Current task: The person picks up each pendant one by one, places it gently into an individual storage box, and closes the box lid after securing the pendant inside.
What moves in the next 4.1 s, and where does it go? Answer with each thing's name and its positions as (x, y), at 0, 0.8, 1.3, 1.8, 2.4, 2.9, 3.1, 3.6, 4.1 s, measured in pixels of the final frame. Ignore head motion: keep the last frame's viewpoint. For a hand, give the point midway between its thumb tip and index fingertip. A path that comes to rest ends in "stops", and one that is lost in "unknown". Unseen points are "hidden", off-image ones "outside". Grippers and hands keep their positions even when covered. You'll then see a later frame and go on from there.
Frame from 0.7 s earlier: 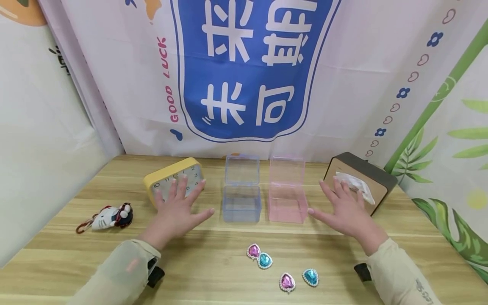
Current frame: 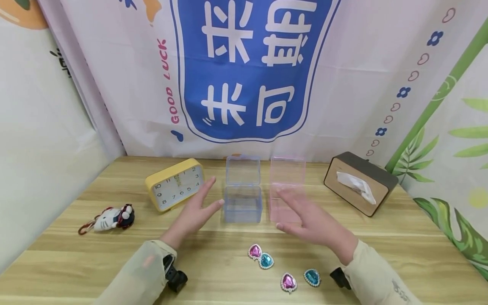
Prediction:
pink heart pendant: (255, 252) (255, 252) (255, 252) (254, 251) (255, 248) (253, 232) (250, 224) (245, 201) (238, 205)
left hand: (213, 187) (218, 195) (223, 196) (224, 198) unknown
right hand: (271, 207) (246, 231) (243, 244) (244, 249) (247, 249) (243, 228) (241, 219) (239, 198) (232, 203)

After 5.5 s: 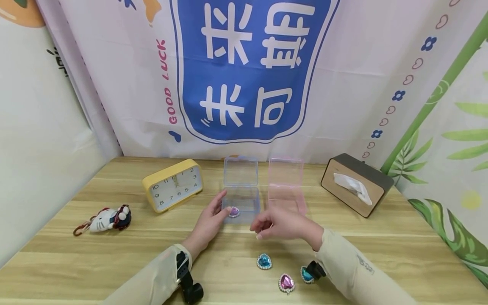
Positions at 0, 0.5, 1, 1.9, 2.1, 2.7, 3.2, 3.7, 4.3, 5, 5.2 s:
blue heart pendant: (264, 262) (264, 262) (263, 261) (259, 247) (256, 235) (248, 208) (240, 205) (236, 216) stops
right hand: (248, 235) (255, 255) (255, 263) (251, 245) (248, 233) (242, 205) (233, 201) (229, 209) (243, 207) (272, 247) (275, 257)

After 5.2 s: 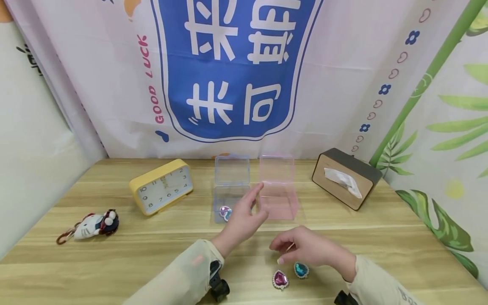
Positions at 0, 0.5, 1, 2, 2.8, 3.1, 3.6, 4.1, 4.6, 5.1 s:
pink heart pendant: (280, 279) (280, 279) (280, 280) (286, 240) (282, 197) (274, 197) (268, 201) stops
left hand: (258, 195) (268, 197) (269, 196) (261, 196) stops
right hand: (267, 256) (268, 273) (272, 279) (277, 239) (275, 194) (268, 194) (262, 200) (265, 194) (279, 221) (287, 251)

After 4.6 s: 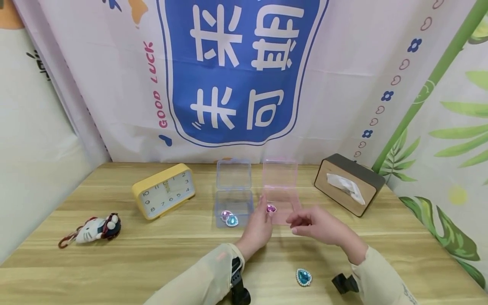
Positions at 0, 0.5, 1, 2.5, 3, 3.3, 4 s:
blue heart pendant: (303, 277) (303, 277) (303, 276) (291, 220) (280, 205) (276, 207) (273, 219)
right hand: (282, 226) (290, 256) (294, 272) (286, 215) (276, 201) (274, 203) (274, 195)

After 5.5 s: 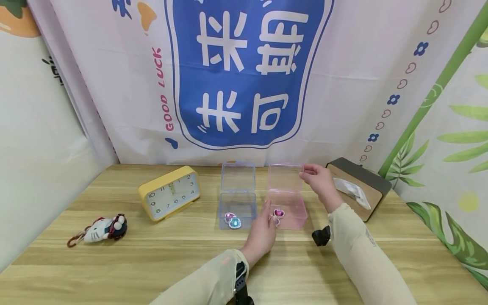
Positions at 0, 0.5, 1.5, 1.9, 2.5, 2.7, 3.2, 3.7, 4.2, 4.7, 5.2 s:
left hand: (264, 207) (265, 207) (268, 206) (270, 207) (270, 204) (270, 202) (230, 200) (212, 203) stops
right hand: (295, 170) (299, 185) (299, 207) (298, 209) (301, 206) (302, 197) (279, 184) (255, 179) (248, 177) (245, 170) (244, 177)

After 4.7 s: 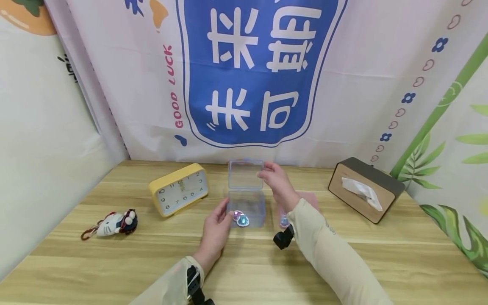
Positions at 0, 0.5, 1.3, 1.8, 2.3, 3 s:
right hand: (254, 169) (253, 176) (253, 193) (254, 200) stops

